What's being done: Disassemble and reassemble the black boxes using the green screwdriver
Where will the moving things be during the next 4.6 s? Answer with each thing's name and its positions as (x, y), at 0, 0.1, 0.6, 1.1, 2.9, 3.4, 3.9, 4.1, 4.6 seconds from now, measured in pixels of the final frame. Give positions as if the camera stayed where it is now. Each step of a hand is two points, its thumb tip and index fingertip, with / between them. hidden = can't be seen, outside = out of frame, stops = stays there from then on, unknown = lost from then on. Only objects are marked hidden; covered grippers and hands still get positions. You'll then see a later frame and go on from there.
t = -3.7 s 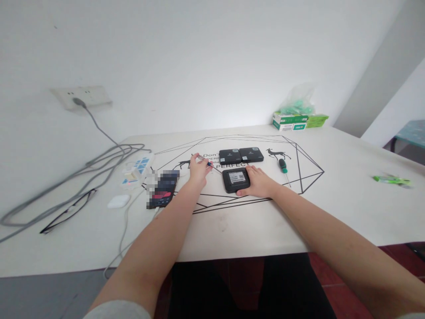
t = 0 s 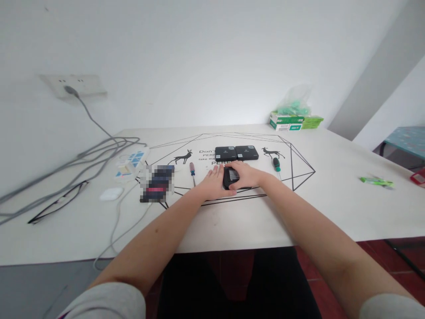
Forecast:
black box cover with label and metal plate: (231, 177) (230, 177) (230, 177) (252, 166) (235, 192) stops
green circuit board: hidden hidden hidden (239, 177) (221, 173) (229, 175) (228, 173) stops
black box shell: hidden hidden hidden (238, 184) (227, 177) (232, 178) stops
left hand: (237, 194)/(225, 166) (237, 193)/(225, 167) (237, 192)/(223, 168) (237, 188)/(225, 167) (224, 177)/(221, 161) (223, 176)/(222, 162) (216, 164)/(216, 159) (212, 166)/(214, 161) (218, 167)/(216, 166)
right hand: (231, 188)/(224, 167) (229, 187)/(223, 169) (229, 186)/(226, 172) (249, 156)/(239, 153) (228, 173)/(223, 172) (222, 171)/(220, 171) (223, 167)/(222, 166) (223, 170)/(222, 169) (221, 167)/(220, 167)

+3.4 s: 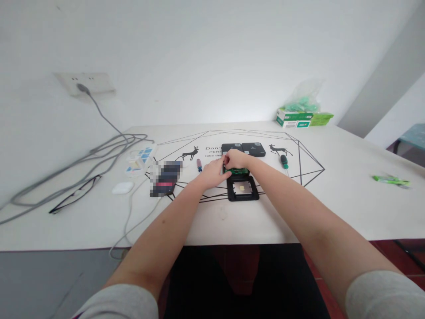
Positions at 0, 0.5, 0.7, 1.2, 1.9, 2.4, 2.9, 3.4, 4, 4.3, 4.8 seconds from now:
green circuit board: (238, 171) (237, 168) (237, 169) (236, 168) (253, 158) (269, 164) (263, 164) (273, 165) stops
green screwdriver: (285, 165) (285, 165) (285, 165) (285, 165) hidden hidden hidden hidden (275, 157) (252, 155) (243, 159)
black box shell: (238, 175) (237, 172) (237, 172) (237, 172) (237, 172) (236, 166) (238, 165) (238, 165) (244, 164) stops
left hand: (229, 173)/(229, 158) (223, 160)/(223, 155) (219, 162)/(221, 158) (225, 163)/(223, 162) (228, 162)/(228, 157) (229, 172)/(227, 173) (230, 172)/(228, 172) (231, 169)/(227, 163) (242, 198)/(243, 179) (236, 200)/(236, 177) (234, 205)/(234, 174)
right hand: (229, 168)/(227, 168) (230, 164)/(228, 163) (229, 167)/(228, 165) (227, 164)/(227, 164) (251, 152)/(253, 146) (263, 159)/(264, 155) (265, 158)/(264, 155) (269, 152)/(271, 152) (270, 157)/(275, 145) (247, 157)/(249, 138) (237, 163)/(234, 143)

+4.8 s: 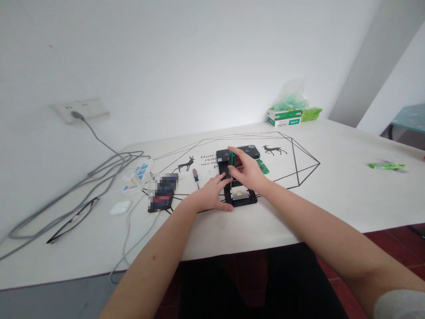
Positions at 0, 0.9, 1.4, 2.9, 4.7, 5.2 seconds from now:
right hand: (231, 168)/(226, 149) (227, 162)/(223, 157) (221, 161)/(223, 156) (232, 155)/(229, 153) (229, 161)/(232, 153) (236, 154)/(232, 151)

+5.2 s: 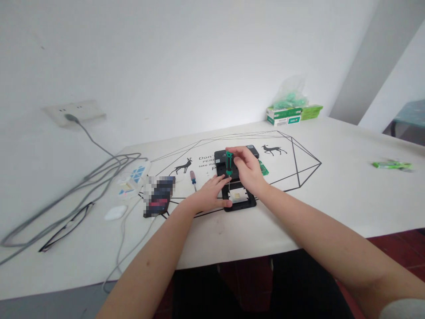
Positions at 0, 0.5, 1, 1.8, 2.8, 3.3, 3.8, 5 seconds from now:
green screwdriver: (229, 168) (233, 165) (233, 163) (235, 164) (236, 165) (230, 174) (229, 175) (227, 179)
right hand: (234, 156)/(230, 153) (229, 160)/(231, 153) (234, 154)/(232, 147) (236, 155)/(234, 149) (236, 157)/(233, 150) (230, 166)/(225, 159) (228, 168)/(223, 161) (226, 165)/(226, 165)

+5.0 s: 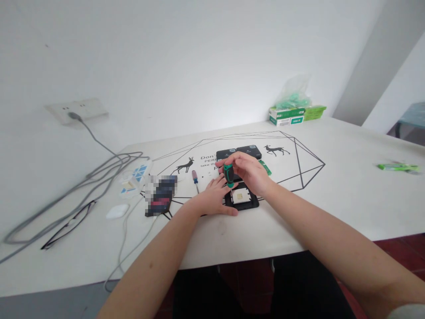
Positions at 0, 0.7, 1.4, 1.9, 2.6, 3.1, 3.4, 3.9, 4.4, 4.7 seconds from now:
green screwdriver: (230, 179) (230, 177) (231, 177) (232, 176) (233, 176) (231, 177) (231, 176) (234, 174) (231, 172) (234, 168)
left hand: (240, 216)/(238, 184) (240, 216)/(239, 184) (240, 216)/(239, 184) (239, 215)/(239, 184) (239, 215)/(238, 184) (240, 215)/(238, 184) (240, 215)/(239, 184) (239, 216)/(237, 184) (239, 211)/(238, 185) (236, 201)/(235, 199)
right hand: (229, 164)/(229, 165) (228, 164)/(226, 162) (223, 171)/(232, 163) (234, 161)/(227, 161) (226, 169)/(233, 161) (234, 161)/(227, 161) (224, 169)/(229, 160) (237, 162)/(227, 161) (226, 166)/(234, 157) (231, 160)/(237, 152)

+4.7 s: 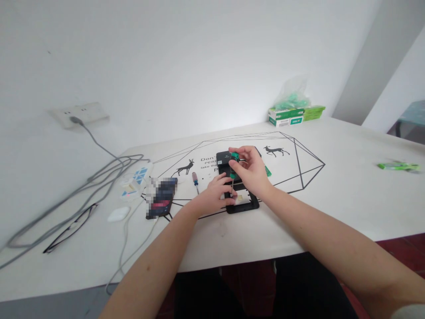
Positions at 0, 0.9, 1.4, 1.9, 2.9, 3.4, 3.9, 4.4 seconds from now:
green screwdriver: (234, 169) (240, 166) (243, 162) (240, 164) stops
left hand: (236, 202)/(235, 200) (216, 181)/(215, 169) (237, 216)/(237, 188) stops
right hand: (230, 161)/(237, 153) (236, 156)/(241, 150) (239, 158)/(241, 151) (236, 161)/(237, 154) (235, 162)/(236, 155) (233, 164)/(233, 159) stops

